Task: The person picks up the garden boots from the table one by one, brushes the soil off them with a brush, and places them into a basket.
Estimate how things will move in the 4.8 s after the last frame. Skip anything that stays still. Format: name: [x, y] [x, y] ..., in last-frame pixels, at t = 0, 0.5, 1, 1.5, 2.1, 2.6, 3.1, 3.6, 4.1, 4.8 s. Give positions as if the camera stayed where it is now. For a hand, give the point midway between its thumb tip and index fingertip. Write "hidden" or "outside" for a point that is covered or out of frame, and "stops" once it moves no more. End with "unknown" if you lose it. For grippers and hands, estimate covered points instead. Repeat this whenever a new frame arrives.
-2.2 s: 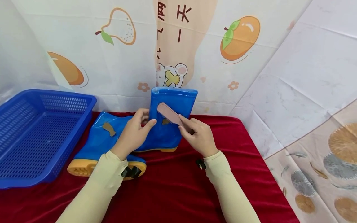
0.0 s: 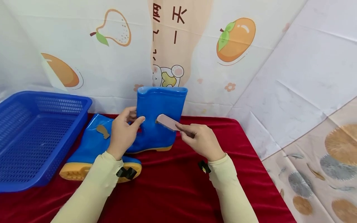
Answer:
pink cleaning brush: [172, 125] [167, 122] [172, 126] [169, 121] [172, 124] [170, 126] [174, 127] [173, 127] [171, 126] [173, 132]
left hand: [139, 112] [143, 113] [142, 114] [144, 115] [145, 117] stops

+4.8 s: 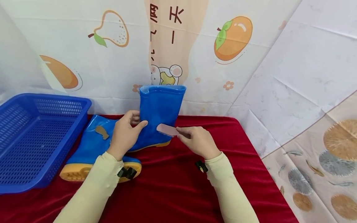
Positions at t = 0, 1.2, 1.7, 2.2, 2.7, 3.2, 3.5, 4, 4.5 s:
pink cleaning brush: [172, 131] [178, 135] [181, 132] [169, 125] [173, 128] [172, 127] [172, 128] [170, 123] [172, 127]
right hand: [174, 133] [182, 137] [185, 136] [175, 133] [177, 134] [175, 133] [177, 134] [177, 132] [181, 138]

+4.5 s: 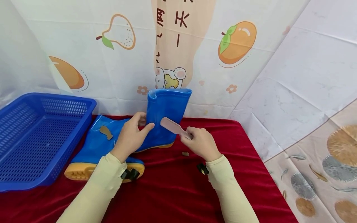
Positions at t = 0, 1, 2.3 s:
blue rubber boot with yellow sole: [163, 123] [162, 123] [147, 104]
pink cleaning brush: [176, 128] [177, 121] [179, 118]
left hand: [149, 120] [148, 120] [130, 98]
right hand: [185, 140] [184, 137] [191, 134]

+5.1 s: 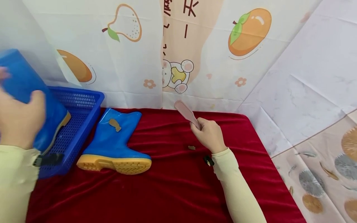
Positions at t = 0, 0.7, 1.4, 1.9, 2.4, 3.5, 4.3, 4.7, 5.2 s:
blue rubber boot with yellow sole: [113, 142] [113, 142] [115, 142] [116, 142] hidden [134, 109] [138, 118] [139, 117] [145, 122]
left hand: [14, 80] [123, 112] [106, 129] [105, 131] unknown

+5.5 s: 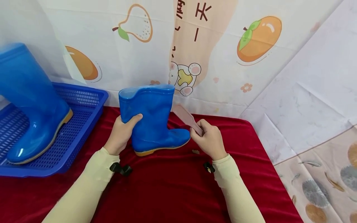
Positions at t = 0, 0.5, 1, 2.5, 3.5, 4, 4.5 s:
pink cleaning brush: [187, 118] [160, 122] [164, 130] [165, 128] [164, 124] [164, 132] [167, 126]
right hand: [193, 132] [166, 131] [172, 137] [173, 135] [173, 133] [171, 138] [174, 133]

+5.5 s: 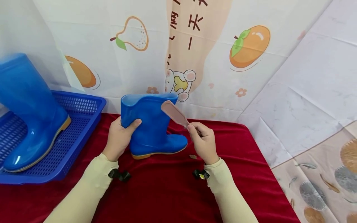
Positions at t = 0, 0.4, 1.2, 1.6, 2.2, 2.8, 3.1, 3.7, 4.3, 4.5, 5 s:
blue rubber boot with yellow sole: [150, 128] [151, 124] [149, 137] [150, 137] [151, 139] [153, 140] [149, 141] [153, 132] [149, 130] stops
pink cleaning brush: [177, 116] [187, 111] [188, 109] [187, 109] [189, 109] [184, 111] [173, 120] [182, 113] [172, 120] [171, 120] [169, 122]
right hand: [186, 128] [197, 124] [195, 123] [194, 123] [195, 122] [191, 123] [183, 129] [189, 124] [179, 128] stops

